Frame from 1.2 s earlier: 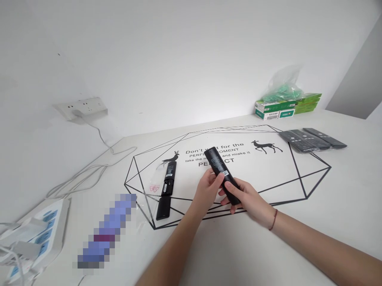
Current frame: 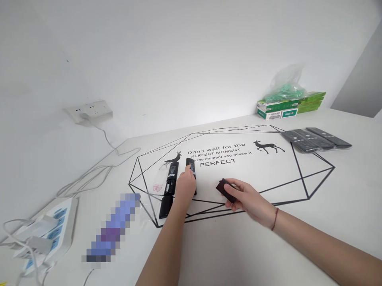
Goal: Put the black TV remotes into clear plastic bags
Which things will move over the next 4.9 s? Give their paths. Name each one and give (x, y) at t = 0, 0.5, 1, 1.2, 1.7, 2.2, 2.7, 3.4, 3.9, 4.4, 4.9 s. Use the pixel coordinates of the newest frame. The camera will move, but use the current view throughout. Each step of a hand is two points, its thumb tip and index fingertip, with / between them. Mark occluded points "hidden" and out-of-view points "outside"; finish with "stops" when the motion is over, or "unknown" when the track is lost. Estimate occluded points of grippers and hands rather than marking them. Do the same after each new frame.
black TV remote: (191, 173) (192, 171) (184, 169) (183, 169) (183, 169) (181, 176) stops
black battery cover: (227, 190) (225, 195) (224, 201) (222, 203) (220, 209) (202, 215) (176, 206) (178, 203) stops
black TV remote: (299, 141) (299, 141) (299, 141) (299, 141) (299, 141) (299, 141) (299, 141) (299, 141) (298, 140) (294, 142) (229, 156)
clear plastic bag: (298, 141) (298, 141) (298, 141) (298, 141) (298, 141) (298, 141) (298, 141) (298, 141) (297, 139) (294, 142) (228, 155)
left hand: (190, 171)/(190, 166) (197, 177)/(191, 171) (187, 176)/(187, 172) (186, 175)/(185, 172) (184, 176)/(184, 172) (170, 165)/(174, 163) (165, 171)/(169, 167) (190, 167)/(194, 166) (212, 174)/(215, 175) (219, 178)/(223, 181) (215, 167)/(217, 165)
right hand: (223, 184)/(220, 186) (223, 192)/(218, 190) (220, 204)/(213, 201) (226, 216)/(216, 201) (225, 217)/(218, 210) (214, 224)/(203, 213) (183, 218)/(178, 205) (229, 177)/(226, 171) (297, 148)/(309, 146) (297, 142)/(301, 141) (235, 169)/(235, 163)

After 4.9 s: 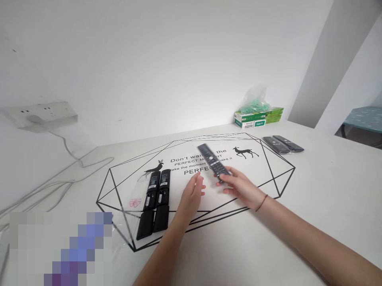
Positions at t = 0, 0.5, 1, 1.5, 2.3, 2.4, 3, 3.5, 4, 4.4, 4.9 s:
black TV remote: (214, 163) (189, 185) (195, 200) (190, 214) (195, 207) (195, 207) (208, 184) (203, 190) (205, 189) (205, 187) (203, 186)
clear plastic bag: (213, 162) (188, 183) (184, 175) (122, 179) (128, 211) (134, 208) stops
left hand: (200, 175)/(202, 173) (177, 170)/(195, 172) (176, 168)/(190, 163) (105, 154)/(113, 145) (141, 194)/(143, 189) (139, 192)/(140, 186) (190, 172)/(209, 172) (194, 177)/(204, 171) (204, 178)/(207, 178) (206, 178)/(204, 173) (202, 176)/(203, 172)
right hand: (219, 175)/(219, 170) (196, 203)/(202, 212) (199, 203)/(196, 212) (192, 221)/(198, 231) (195, 209)/(200, 224) (197, 207)/(201, 224) (213, 181)/(207, 197) (204, 193)/(200, 205) (205, 193)/(201, 200) (205, 192)/(200, 194) (203, 191)/(199, 193)

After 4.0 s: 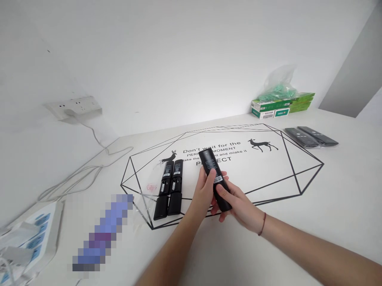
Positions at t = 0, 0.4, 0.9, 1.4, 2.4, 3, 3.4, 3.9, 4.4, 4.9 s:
black TV remote: (216, 180) (217, 178) (214, 177) (209, 170) (194, 170) (188, 168) (189, 177) (187, 178) (184, 174) (189, 174)
black battery cover: (223, 198) (225, 196) (223, 195) (220, 190) (220, 195) (222, 198) (222, 205) (197, 212) (187, 207) (185, 204)
left hand: (215, 168)/(218, 170) (217, 169)/(216, 164) (214, 167)/(214, 163) (210, 165)/(209, 157) (198, 176)/(195, 169) (193, 173)/(192, 172) (190, 166)/(187, 163) (176, 163)/(180, 160) (191, 180)/(194, 176) (194, 171)/(192, 167)
right hand: (216, 184)/(212, 190) (217, 183)/(211, 184) (214, 181)/(210, 184) (215, 182)/(211, 187) (216, 193)/(216, 184) (225, 207)/(212, 197) (231, 214)/(216, 202) (204, 221)/(195, 214) (198, 229)/(190, 209) (241, 167)/(238, 159)

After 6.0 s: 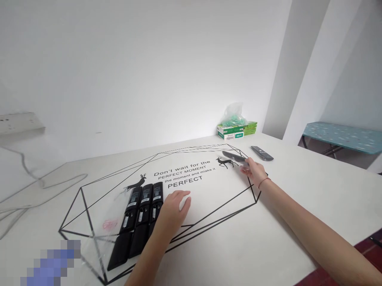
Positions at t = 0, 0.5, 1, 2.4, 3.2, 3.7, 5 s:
black TV remote: (235, 158) (176, 192) (155, 191) (170, 209) (181, 192) (182, 187) (174, 191)
clear plastic bag: (236, 160) (181, 195) (155, 192) (97, 241) (99, 243) stops
left hand: (189, 199)/(191, 195) (178, 187)/(183, 184) (156, 184)/(162, 186) (106, 210)/(103, 206) (174, 192)/(182, 202) (177, 191)/(182, 203) (177, 189)/(174, 179)
right hand: (244, 159)/(245, 162) (194, 214)/(193, 193) (175, 212)/(169, 220) (177, 222)/(182, 235) (186, 200)/(181, 210) (192, 190)/(182, 204) (185, 202)/(183, 213)

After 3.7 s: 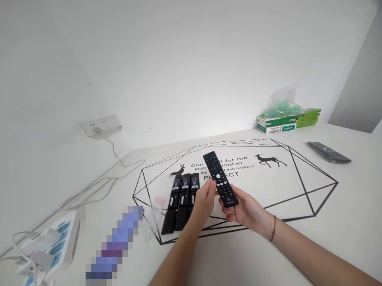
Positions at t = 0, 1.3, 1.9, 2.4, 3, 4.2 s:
black TV remote: (220, 179) (213, 181) (214, 194) (214, 192) (206, 186) (206, 189)
black battery cover: hidden (221, 196) (233, 182) (232, 186) (240, 193) (207, 220)
left hand: (214, 181)/(218, 193) (214, 179)/(210, 169) (213, 188)/(214, 184) (228, 212)/(227, 202) (212, 195)/(213, 194) (204, 190)/(208, 185)
right hand: (229, 183)/(218, 195) (221, 193)/(219, 203) (235, 179)/(236, 187) (231, 183)/(233, 189) (240, 193)/(239, 193) (214, 226)/(208, 217)

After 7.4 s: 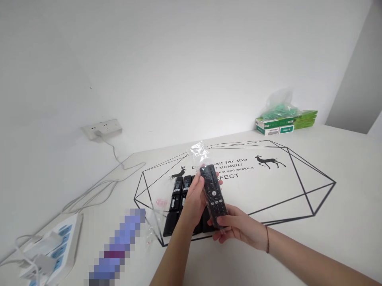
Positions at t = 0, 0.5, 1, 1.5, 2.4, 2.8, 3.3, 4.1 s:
black TV remote: (214, 197) (204, 208) (206, 208) (215, 198) (231, 184) (229, 189) (218, 183) (225, 197)
clear plastic bag: (207, 176) (136, 193) (157, 214) (157, 218) stops
black battery cover: hidden hidden hidden hidden (238, 201) (237, 204) (236, 207) (245, 194)
left hand: (204, 177)/(205, 166) (135, 183)/(138, 179) (156, 196)/(155, 192) (179, 177)/(183, 175) (227, 179)/(229, 188) (229, 181)/(229, 187) (214, 174)/(214, 179) (223, 191)/(222, 189)
right hand: (216, 221)/(213, 216) (213, 223)/(214, 226) (214, 220)/(216, 224) (215, 212)/(217, 215) (230, 185)/(232, 193) (229, 187)/(228, 194) (224, 195)/(227, 199) (238, 189)/(237, 187)

